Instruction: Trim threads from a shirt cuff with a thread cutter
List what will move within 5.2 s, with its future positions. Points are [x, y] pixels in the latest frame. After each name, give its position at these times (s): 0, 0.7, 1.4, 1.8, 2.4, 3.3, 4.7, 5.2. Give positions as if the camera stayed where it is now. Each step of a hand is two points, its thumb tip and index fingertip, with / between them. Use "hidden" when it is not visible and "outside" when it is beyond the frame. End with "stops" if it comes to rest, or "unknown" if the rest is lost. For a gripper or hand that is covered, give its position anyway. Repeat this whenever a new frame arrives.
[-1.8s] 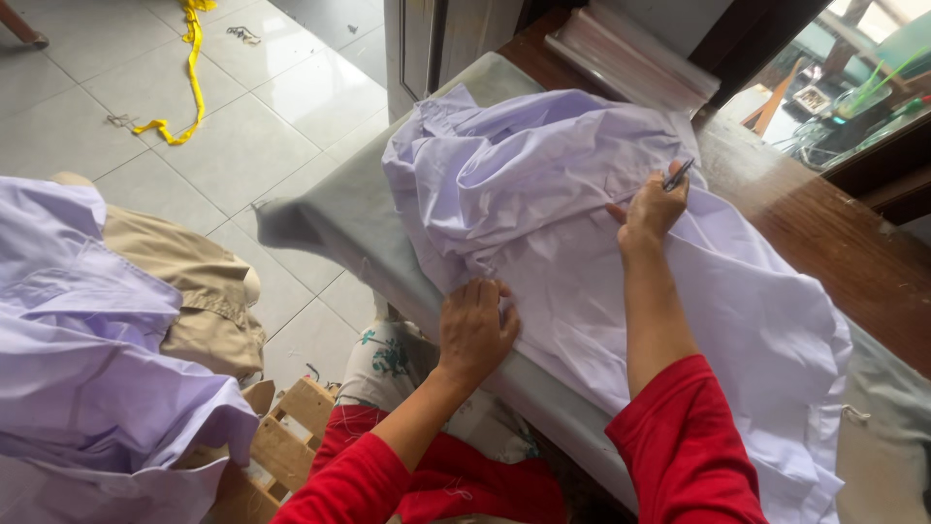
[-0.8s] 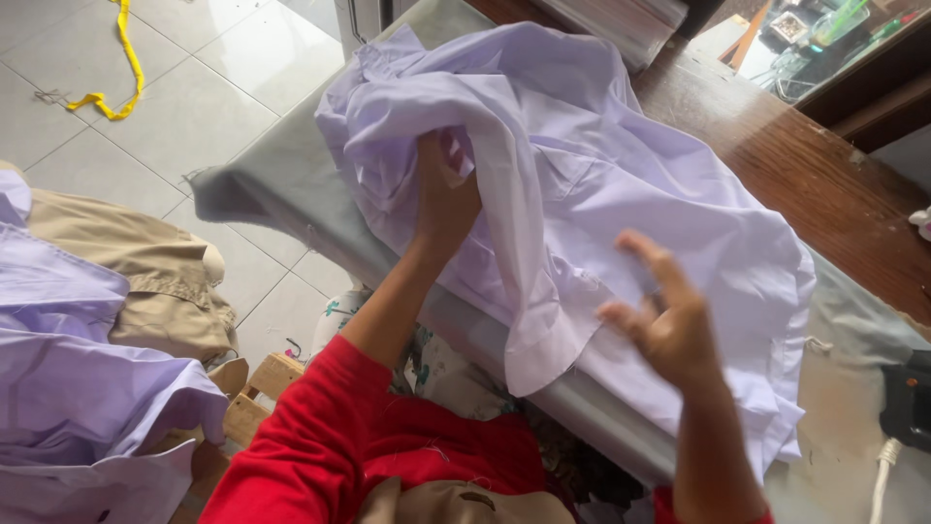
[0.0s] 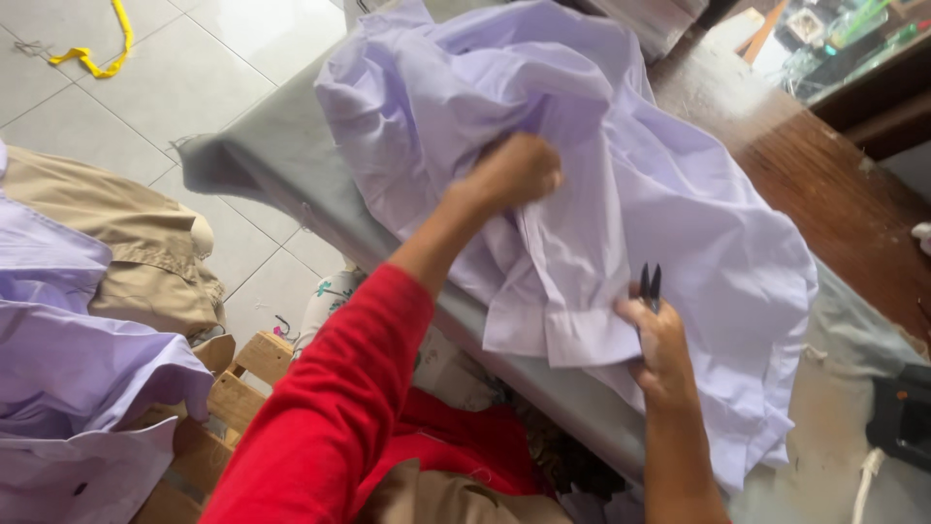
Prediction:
black thread cutter: [650, 290] [585, 240] [568, 264] [549, 275] [595, 263] [569, 283] [591, 269] [627, 264]
left hand: [559, 187]/[560, 181] [527, 273]/[520, 245] [513, 263]/[513, 259] [515, 263]/[517, 262] [506, 268]/[498, 282] [534, 105]/[527, 92] [549, 405]/[536, 398] [475, 318]/[559, 348]
right hand: [610, 301]/[618, 287] [556, 247]/[546, 247] [555, 278]/[555, 246] [548, 279]/[537, 254] [567, 276]/[564, 260] [548, 289]/[545, 274] [573, 281]/[571, 287] [601, 279]/[601, 278]

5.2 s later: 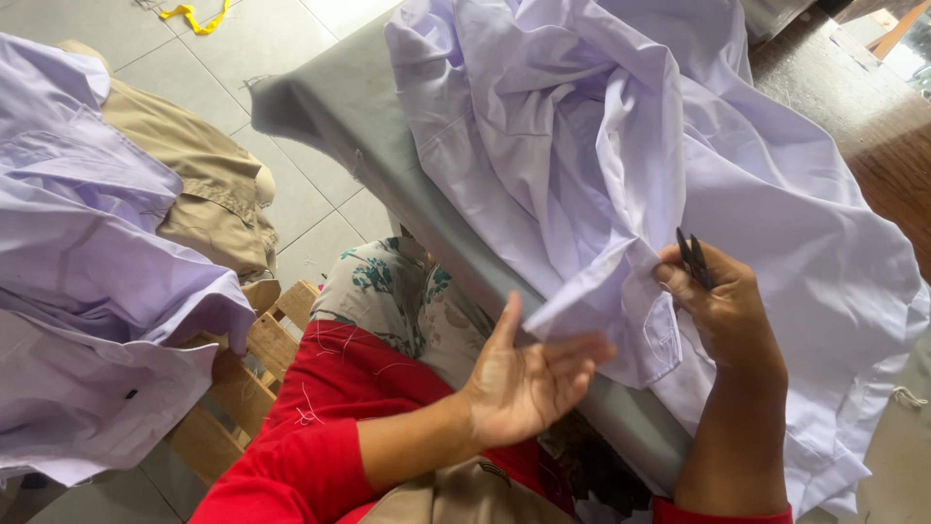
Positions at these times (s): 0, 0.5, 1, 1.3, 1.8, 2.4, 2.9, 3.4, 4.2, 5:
lavender long-sleeved shirt: [658, 211] [665, 207] [665, 203] [665, 181] [652, 178] [650, 172] [654, 184] stops
black thread cutter: [694, 259] [685, 280] [671, 155] [665, 155] [663, 183] [653, 200] [647, 219] [642, 210] [642, 233] [683, 223]
left hand: [512, 292]/[600, 338] [587, 214]/[588, 226] [578, 159]/[568, 145] [611, 135]/[583, 133] [606, 184]/[588, 169] [617, 210]/[595, 178] [604, 186]/[595, 166] [611, 198]/[600, 179] [591, 192]/[587, 176] [608, 204]/[593, 167]
right hand: [660, 272]/[660, 271] [661, 240]/[662, 238] [637, 133]/[637, 127] [648, 154]/[649, 155] [630, 179]/[632, 179] [626, 181]/[627, 178] [634, 221]/[644, 216] [633, 209]/[643, 209] [618, 228]/[609, 240] [663, 222]/[669, 217]

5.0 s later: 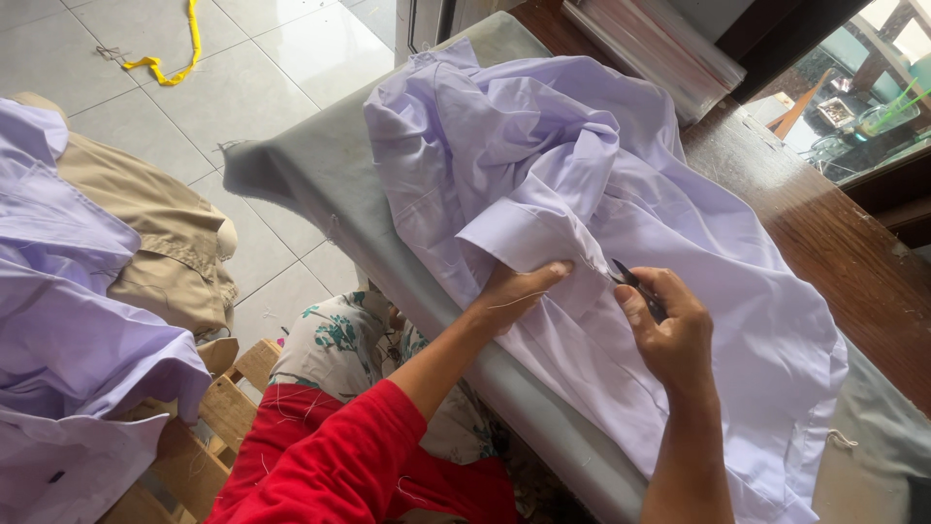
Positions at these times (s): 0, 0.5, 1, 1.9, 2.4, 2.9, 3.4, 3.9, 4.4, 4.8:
black thread cutter: [637, 287] [618, 285] [614, 282] [637, 295] [612, 289] [632, 323] [621, 285] [631, 289] [627, 299] [630, 286]
left hand: [571, 268]/[555, 233] [575, 271]/[563, 232] [585, 278]/[566, 235] [584, 271]/[573, 247] [607, 274]/[607, 267] [575, 261]/[579, 243] [582, 272]/[583, 252] [597, 271]/[571, 252] [609, 288]/[574, 265] [605, 275]/[571, 253]
right hand: [620, 285]/[625, 280] [606, 283]/[612, 281] [601, 282]/[610, 279] [608, 281]/[613, 283] [611, 280]/[611, 277] [605, 330]/[604, 323] [605, 281]/[617, 283] [590, 288]/[616, 265] [593, 285]/[597, 271] [607, 274]/[605, 277]

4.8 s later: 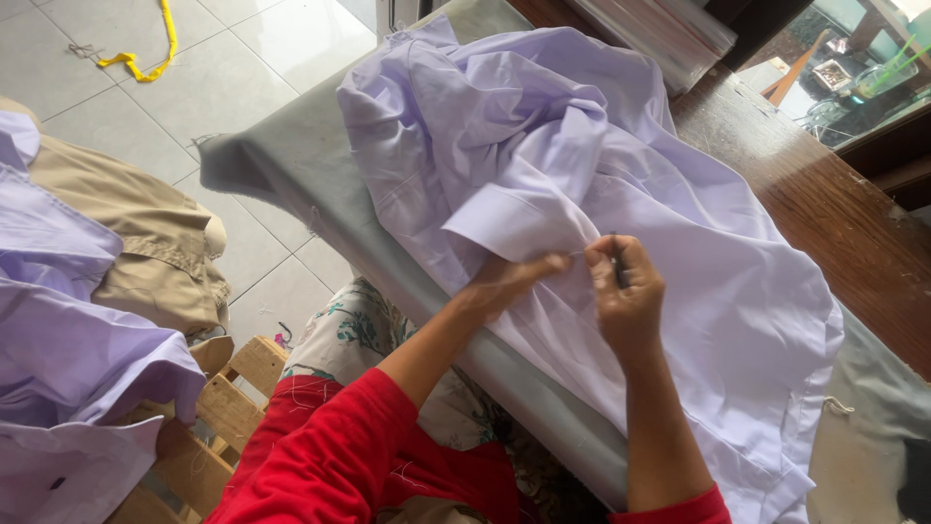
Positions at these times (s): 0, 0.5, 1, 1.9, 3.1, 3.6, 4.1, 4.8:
left hand: [592, 254]/[559, 233] [575, 255]/[590, 236] [572, 246]/[570, 220] [569, 255]/[570, 235] [564, 252]/[563, 247] [554, 265]/[551, 261] [548, 239]/[552, 250] [566, 252]/[579, 236]
right hand: [595, 253]/[593, 256] [585, 258]/[584, 268] [605, 264]/[617, 252] [599, 273]/[606, 266] [608, 256]/[605, 264] [598, 261]/[606, 261] [611, 262]/[607, 270] [608, 280]/[617, 263]

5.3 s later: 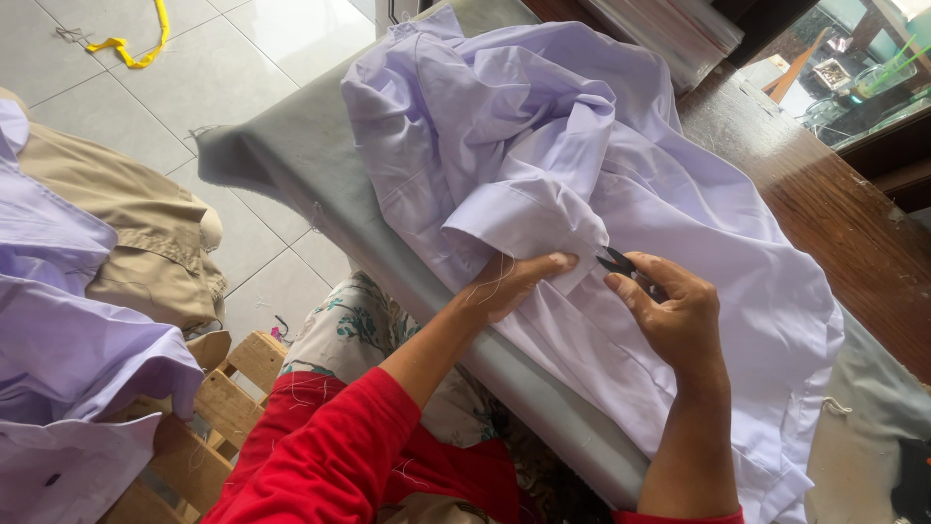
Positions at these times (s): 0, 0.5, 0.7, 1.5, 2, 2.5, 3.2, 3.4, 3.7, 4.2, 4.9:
black thread cutter: [627, 271] [631, 274] [631, 273] [631, 265] [627, 274] [655, 260] [611, 263] [626, 253] [678, 254] [678, 254] [662, 249]
left hand: [578, 255]/[586, 235] [583, 264]/[582, 242] [591, 258]/[580, 239] [587, 268]/[564, 254] [547, 257]/[549, 245] [575, 254]/[581, 247] [607, 265]/[593, 243] [594, 260]/[575, 240] [570, 248]/[565, 233] [563, 264]/[549, 229] [562, 232]/[547, 225]
right hand: [608, 275]/[618, 261] [610, 272]/[617, 268] [613, 273]/[621, 268] [609, 262]/[607, 269] [579, 268]/[593, 252] [614, 250]/[612, 257] [590, 267]/[586, 279] [599, 267]/[590, 270] [631, 260]/[625, 253] [636, 246]/[634, 246] [630, 241]/[618, 234]

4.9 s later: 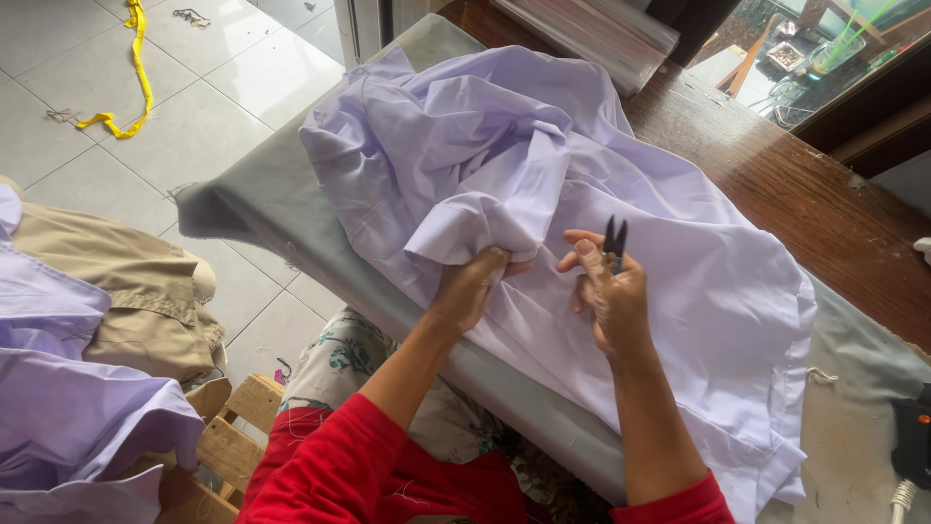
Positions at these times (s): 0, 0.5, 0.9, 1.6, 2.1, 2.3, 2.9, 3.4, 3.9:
black thread cutter: [614, 245] [588, 243] [605, 247] [583, 274] [589, 261] [586, 277] [563, 261] [588, 257] [604, 263]
left hand: [517, 241]/[508, 236] [585, 252]/[542, 244] [518, 225]/[518, 233] [518, 240]/[537, 243] [517, 238]/[538, 242] [505, 227]/[525, 234] [500, 229]/[506, 244] [511, 234]/[519, 244] [507, 220]/[514, 233]
right hand: [582, 241]/[573, 236] [560, 243]/[560, 270] [573, 240]/[573, 244] [559, 262]/[555, 263] [557, 264]/[552, 268] [560, 288]/[554, 285] [549, 262]/[564, 254] [568, 256]/[576, 253] [570, 253]/[572, 290]

